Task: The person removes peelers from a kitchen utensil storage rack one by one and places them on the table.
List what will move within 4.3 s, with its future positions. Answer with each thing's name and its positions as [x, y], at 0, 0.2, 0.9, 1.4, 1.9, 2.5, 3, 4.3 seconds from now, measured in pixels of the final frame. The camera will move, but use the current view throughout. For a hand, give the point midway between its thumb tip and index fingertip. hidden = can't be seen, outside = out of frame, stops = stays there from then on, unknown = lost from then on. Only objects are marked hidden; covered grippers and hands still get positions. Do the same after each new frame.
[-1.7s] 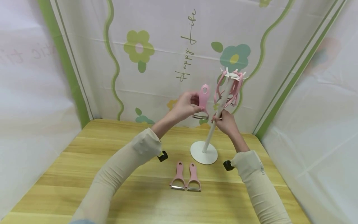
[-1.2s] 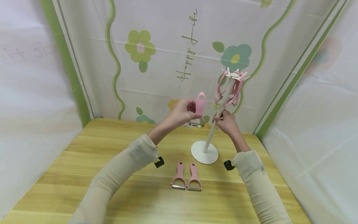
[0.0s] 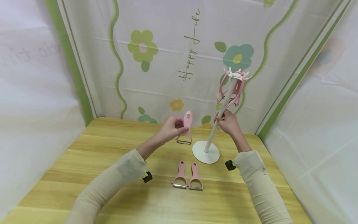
pink peeler: [186, 128] [184, 132] [177, 144] [171, 150] [168, 161] [167, 169] [166, 171] [168, 172]
left hand: [189, 129] [186, 132] [179, 143] [172, 149] [169, 156] [168, 163] [167, 164] [175, 146]

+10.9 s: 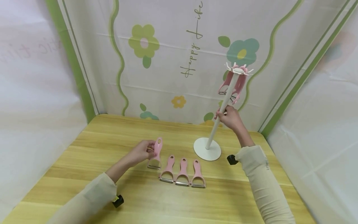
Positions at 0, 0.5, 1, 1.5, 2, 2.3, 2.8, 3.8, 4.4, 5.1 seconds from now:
pink peeler: [157, 154] [155, 161] [154, 164] [154, 166] stops
left hand: [157, 152] [155, 159] [153, 161] [153, 164] [154, 163] [153, 162] [152, 161] [152, 159] [177, 137] [218, 93]

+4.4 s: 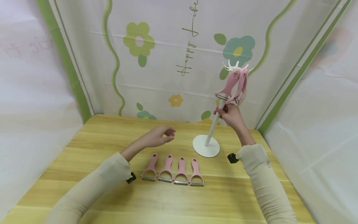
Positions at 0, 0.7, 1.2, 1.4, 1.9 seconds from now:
left hand: [174, 136] [215, 92] [231, 84] stops

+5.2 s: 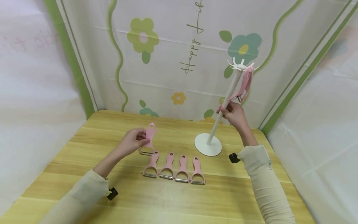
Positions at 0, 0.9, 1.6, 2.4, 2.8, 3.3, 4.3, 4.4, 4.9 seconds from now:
pink peeler: [149, 140] [136, 156] [137, 161] [139, 160] [138, 161] [137, 162] stops
left hand: [149, 141] [137, 155] [135, 162] [137, 160] [137, 159] [136, 158] [135, 156] [135, 156] [141, 148]

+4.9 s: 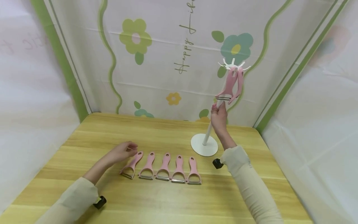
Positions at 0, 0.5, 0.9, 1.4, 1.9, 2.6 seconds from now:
left hand: [136, 150] [153, 139] [173, 127] [198, 103] [224, 86] unknown

